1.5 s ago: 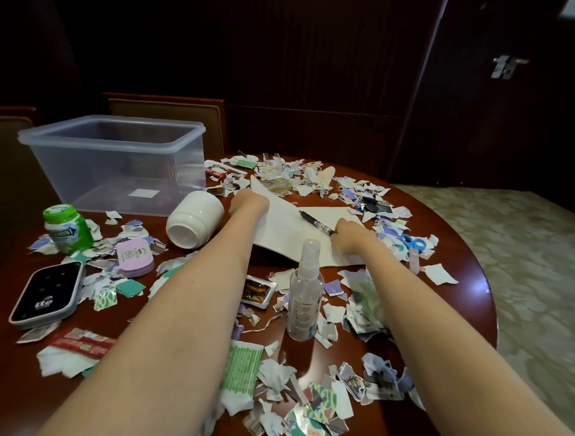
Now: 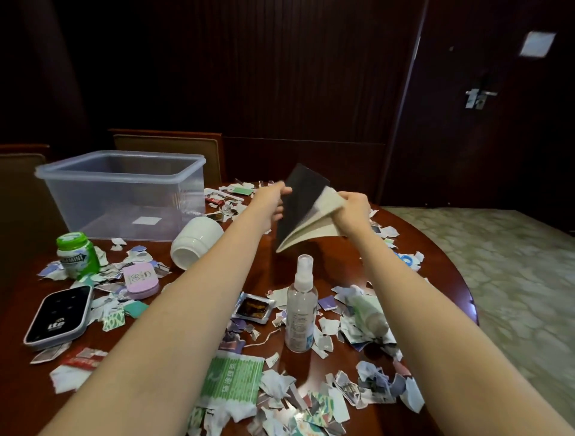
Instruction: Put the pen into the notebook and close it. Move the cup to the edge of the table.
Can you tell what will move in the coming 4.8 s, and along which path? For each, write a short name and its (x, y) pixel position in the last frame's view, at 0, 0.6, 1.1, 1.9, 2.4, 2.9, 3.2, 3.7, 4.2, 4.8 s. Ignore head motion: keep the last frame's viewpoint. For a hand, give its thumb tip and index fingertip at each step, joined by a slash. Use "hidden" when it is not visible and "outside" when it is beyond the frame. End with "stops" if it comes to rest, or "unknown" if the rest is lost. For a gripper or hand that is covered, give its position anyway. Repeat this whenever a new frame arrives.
black-covered notebook: (307, 207) (309, 192) (321, 188) (437, 217) (413, 218) (376, 212) (404, 209) (399, 236) (385, 237) (385, 237)
blue-handled scissors: (405, 261) (405, 261) (405, 261) (405, 261) (398, 256) (359, 258) (355, 257) (355, 257) (355, 257) hidden
left hand: (282, 181)/(289, 191) (302, 198)/(303, 203) (310, 191)/(310, 197) (390, 228)/(395, 215) (391, 250)/(402, 235) (377, 243)/(377, 225) (383, 244)/(392, 224) (388, 258)/(394, 250) (361, 240)/(367, 240) (234, 214)/(235, 217)
right hand: (324, 200)/(323, 210) (309, 203)/(316, 193) (351, 188)/(344, 191) (461, 211)/(451, 206) (430, 215)/(430, 211) (391, 212)/(386, 209) (425, 212)/(417, 208) (419, 250)/(428, 253) (391, 227)/(389, 227) (255, 224)/(252, 227)

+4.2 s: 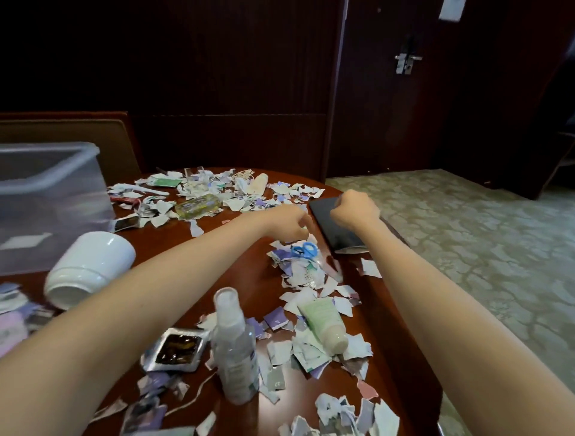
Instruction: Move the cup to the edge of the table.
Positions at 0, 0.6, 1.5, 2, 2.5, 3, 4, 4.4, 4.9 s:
white mug: (90, 268) (90, 268) (86, 228) outside outside outside outside outside outside
left hand: (307, 231)/(314, 229) (135, 224)/(139, 227) (103, 213)/(56, 203) outside outside outside outside outside outside
right hand: (339, 210)/(337, 210) (170, 232)/(169, 236) (118, 241)/(104, 235) outside outside outside outside outside outside

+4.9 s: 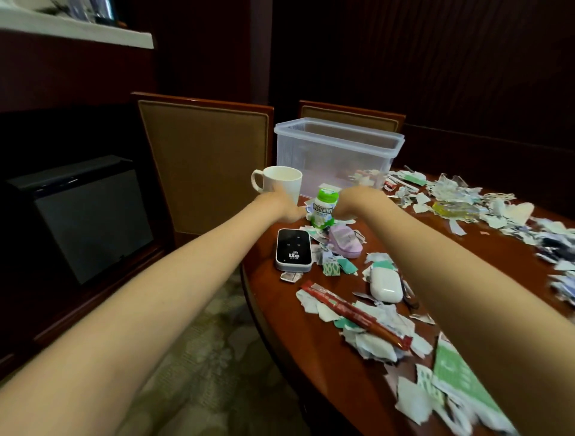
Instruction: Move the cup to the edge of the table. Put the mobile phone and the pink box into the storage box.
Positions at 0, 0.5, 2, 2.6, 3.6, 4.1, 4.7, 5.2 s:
black phone-like device with white rim: (294, 249) (293, 254) (300, 113) (311, 133) (295, 174) (293, 171) stops
pink box: (345, 240) (346, 246) (339, 111) (322, 125) (297, 172) (293, 171) (289, 168) (289, 168)
left hand: (306, 207)/(276, 190) (321, 242)/(287, 233) (300, 100)/(296, 112) (315, 112)/(317, 122) (296, 164)/(292, 170) unknown
right hand: (334, 214)/(344, 207) (325, 235)/(336, 228) (336, 109)/(337, 112) (322, 119)/(324, 129) (305, 173)/(302, 172) (309, 168)/(302, 180) (333, 152)/(330, 162) (393, 127)/(383, 127)

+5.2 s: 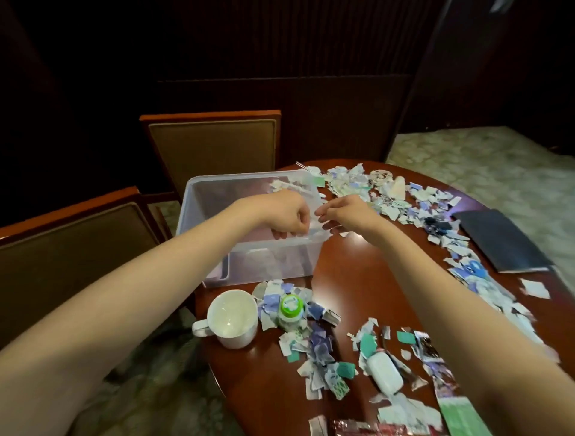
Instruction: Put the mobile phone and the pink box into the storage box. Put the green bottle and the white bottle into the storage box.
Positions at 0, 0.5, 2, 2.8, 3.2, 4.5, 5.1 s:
green gum bottle: (291, 311) (290, 315) (257, 200) (218, 213) (216, 229) stops
small white case with strap: (385, 372) (385, 372) (312, 213) (223, 238) (212, 253) (210, 261) (210, 261)
left hand: (304, 224)/(305, 229) (299, 316)/(304, 290) (267, 202)/(260, 183) (216, 221)/(217, 204) (216, 230)/(215, 214) (220, 220)/(219, 216) (303, 235)/(303, 237)
right hand: (327, 217)/(316, 218) (369, 320)/(366, 318) (310, 226)/(309, 212) (215, 245)/(217, 232) (210, 249)/(213, 256) (247, 235)/(252, 246) (329, 244)/(332, 254)

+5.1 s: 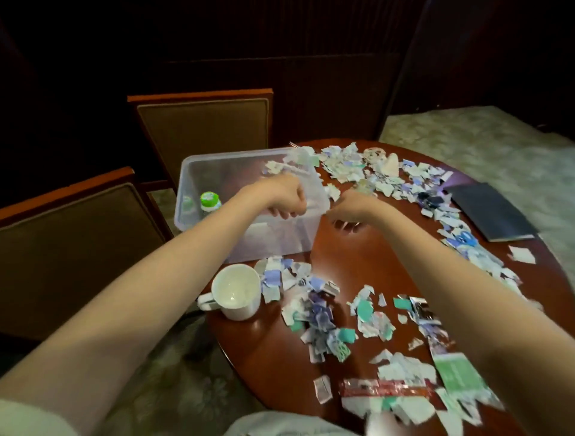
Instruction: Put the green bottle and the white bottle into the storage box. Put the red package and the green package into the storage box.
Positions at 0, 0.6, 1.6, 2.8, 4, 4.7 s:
long red sachet: (386, 388) (386, 388) (379, 342) (266, 175) (255, 203) (240, 204)
green flat packet: (459, 374) (459, 374) (436, 345) (305, 191) (279, 213) (284, 210)
left hand: (303, 208)/(303, 210) (395, 348)/(391, 348) (398, 334)/(385, 334) (263, 173)/(260, 190) (244, 196)/(250, 195) (262, 197)/(269, 191)
right hand: (329, 216)/(331, 225) (401, 318)/(403, 327) (429, 336)/(435, 328) (311, 187)/(312, 190) (287, 205)/(287, 208) (279, 211)/(283, 200)

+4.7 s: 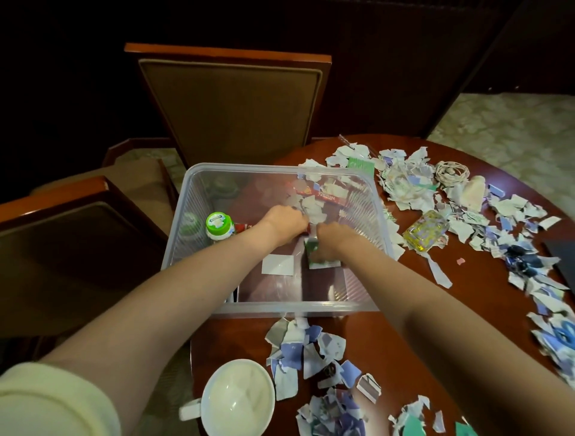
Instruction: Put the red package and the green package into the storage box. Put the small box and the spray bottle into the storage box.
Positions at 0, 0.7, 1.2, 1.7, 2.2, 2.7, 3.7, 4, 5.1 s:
long red sachet: (261, 227) (277, 227) (279, 230) stops
green flat packet: (321, 253) (318, 241) (326, 243) stops
small silver and brown box: hidden hidden hidden hidden outside outside outside outside (353, 248)
clear spray bottle: outside outside outside outside outside outside outside outside (508, 306)
left hand: (292, 222)/(302, 211) (285, 217)/(291, 214) (307, 221)/(304, 224) (361, 238)/(359, 247) (445, 320)/(443, 329) (480, 407)/(478, 417) outside/(522, 435) outside/(505, 420) (359, 239)/(348, 251)
right hand: (313, 251)/(320, 231) (329, 236)/(323, 227) (341, 223)/(338, 221) (413, 258)/(403, 262) (465, 366)/(451, 358) outside/(497, 426) outside outside (424, 259)/(446, 242)

